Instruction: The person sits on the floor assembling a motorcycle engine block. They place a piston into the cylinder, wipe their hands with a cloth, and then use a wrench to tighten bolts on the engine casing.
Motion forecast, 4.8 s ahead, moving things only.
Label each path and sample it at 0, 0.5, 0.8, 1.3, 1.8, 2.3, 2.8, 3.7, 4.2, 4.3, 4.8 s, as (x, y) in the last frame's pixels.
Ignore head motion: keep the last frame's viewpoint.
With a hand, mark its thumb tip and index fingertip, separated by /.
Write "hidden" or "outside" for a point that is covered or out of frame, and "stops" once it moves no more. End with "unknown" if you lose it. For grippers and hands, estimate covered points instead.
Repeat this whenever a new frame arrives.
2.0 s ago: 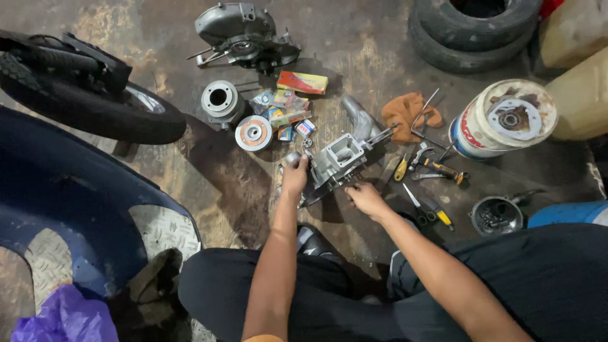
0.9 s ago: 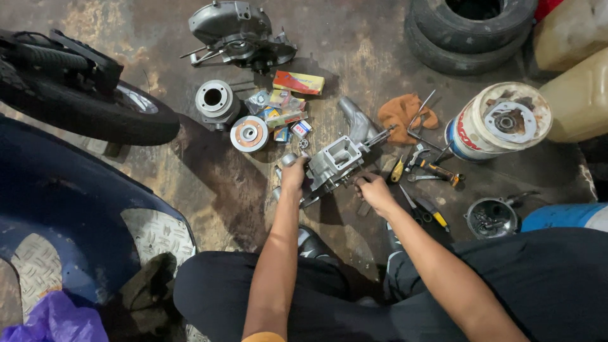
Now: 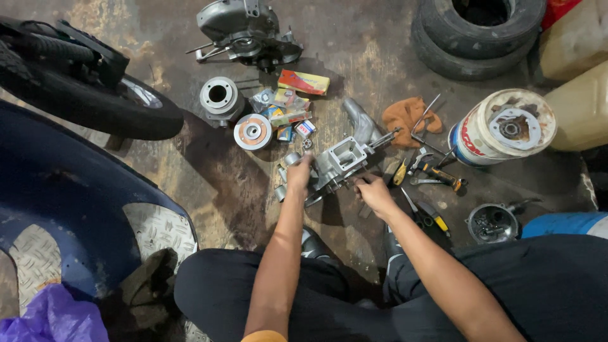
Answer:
right hand: (354, 180)/(353, 180) (355, 179)/(352, 179) (354, 182)/(352, 182) (353, 182)/(350, 182) (355, 183)/(351, 183) (355, 181)/(351, 183) (359, 182)/(352, 180) (388, 161)/(385, 157) (390, 162)/(386, 160) (389, 162)/(385, 160) (385, 163)/(382, 162)

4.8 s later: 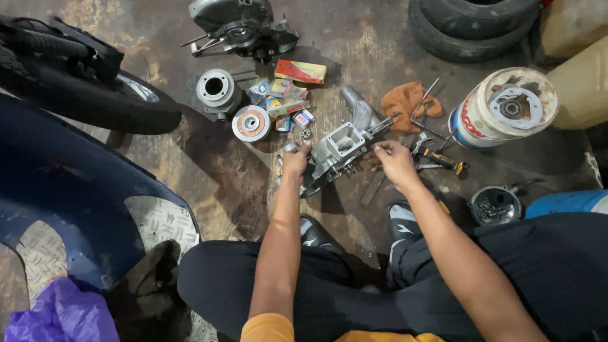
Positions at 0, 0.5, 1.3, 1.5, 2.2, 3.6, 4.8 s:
left hand: (308, 143)/(306, 147) (305, 143)/(304, 148) (308, 144)/(306, 149) (308, 143)/(306, 147) (307, 144)/(308, 149) (310, 151)/(310, 153) (308, 156)/(310, 159)
right hand: (377, 146)/(374, 145) (370, 150)/(374, 151) (360, 160)/(362, 160) (360, 160)/(362, 161) (360, 161)/(360, 161) (338, 162)/(327, 164) (309, 152)/(311, 152)

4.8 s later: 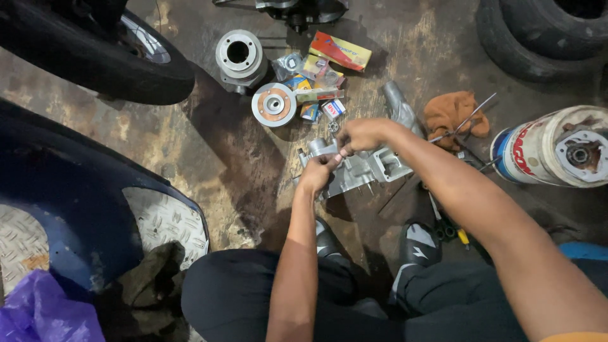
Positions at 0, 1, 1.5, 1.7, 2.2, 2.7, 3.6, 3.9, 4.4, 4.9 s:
silver engine crankcase half: (366, 165) (366, 163) (361, 165) (367, 170) (376, 169) (376, 170) (377, 174) (378, 167) (381, 163) (392, 166)
left hand: (338, 157)/(337, 159) (342, 155)/(339, 155) (333, 147)/(331, 147) (348, 148)/(341, 146) (389, 188)/(371, 146) (393, 197)/(377, 155) (403, 197)/(382, 162) (405, 188)/(378, 157) (412, 178)/(374, 157) (419, 185)/(382, 158)
right hand: (344, 156)/(345, 156) (350, 144)/(346, 136) (421, 143)/(421, 131) (451, 135)/(443, 130) (435, 173)/(424, 165) (417, 174)/(410, 169) (418, 151)/(409, 156) (413, 142)/(408, 148) (405, 135)/(402, 139) (399, 166)/(393, 168)

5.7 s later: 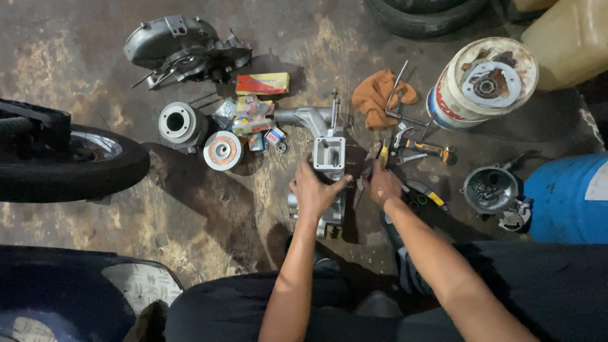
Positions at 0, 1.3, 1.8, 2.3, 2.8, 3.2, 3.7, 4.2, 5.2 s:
orange cloth: (382, 98) (398, 71) (413, 54) (398, 58) (387, 70) (402, 88) (344, 111) (113, 286) (121, 300)
flat metal file: (366, 176) (341, 97) stops
left hand: (350, 180)/(311, 154) (277, 134)/(282, 124) (325, 117)/(323, 103) (344, 102)/(341, 90) (387, 57)/(374, 73) (408, 61)/(397, 76) (329, 82)/(307, 94) (81, 337)/(76, 317) (124, 260)/(107, 241)
right hand: (368, 180)/(380, 162) (412, 64)/(414, 66) (457, 7)/(457, 6) (430, 20)/(429, 19) (404, 75)/(399, 80) (413, 104)/(402, 90) (349, 135)/(364, 126) (157, 300)/(140, 282) (206, 197)/(177, 207)

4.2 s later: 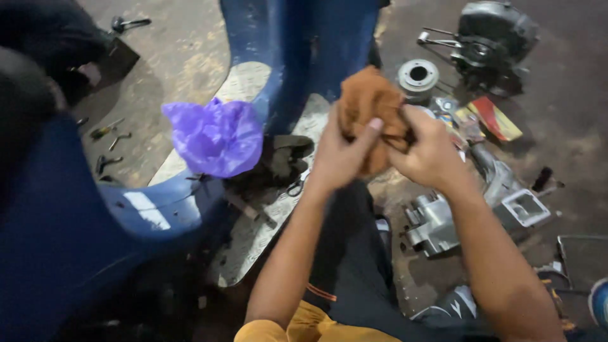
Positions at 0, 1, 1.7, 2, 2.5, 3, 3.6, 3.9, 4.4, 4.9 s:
silver engine crankcase half: (475, 207) (475, 207) (475, 207) (475, 207) (475, 207) (475, 207) (489, 224) stops
orange cloth: (372, 114) (300, 118) stops
left hand: (384, 118)/(363, 104) (439, 116)/(440, 95) (540, 210)/(539, 208) (480, 167)/(477, 168) (458, 148)/(459, 150) (507, 183)/(500, 185) (551, 238)/(553, 205) (546, 213)/(558, 207) (531, 213)/(555, 206) (533, 213)/(556, 207)
right hand: (382, 151)/(398, 133) (496, 146)/(472, 128) (595, 281)/(597, 276) (588, 281)/(580, 283) (570, 268)/(568, 265) outside (567, 274)/(571, 272) (532, 260)/(540, 255) (528, 242)/(538, 238) (532, 240)/(536, 239)

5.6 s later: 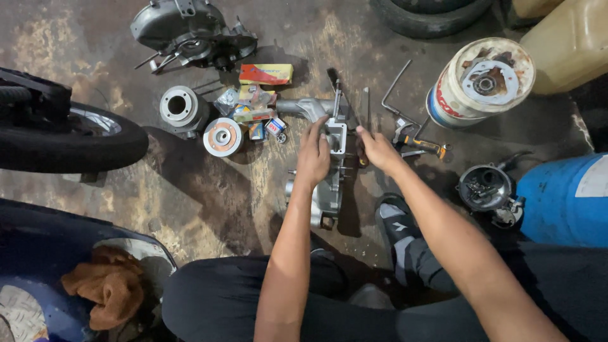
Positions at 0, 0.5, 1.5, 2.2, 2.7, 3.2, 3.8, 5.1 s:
left hand: (323, 139)/(328, 117) (323, 138)/(325, 115) (352, 162)/(321, 127) (350, 162)/(320, 129) (351, 159)/(320, 127) (338, 138)/(317, 117) (351, 144)/(325, 119) (522, 144)/(515, 103)
right hand: (360, 129)/(357, 153) (358, 135)/(354, 140) (354, 132)/(353, 138) (354, 132)/(353, 135) (357, 130)/(355, 140) (357, 133)/(355, 139) (358, 143)/(362, 125) (576, 172)/(552, 136)

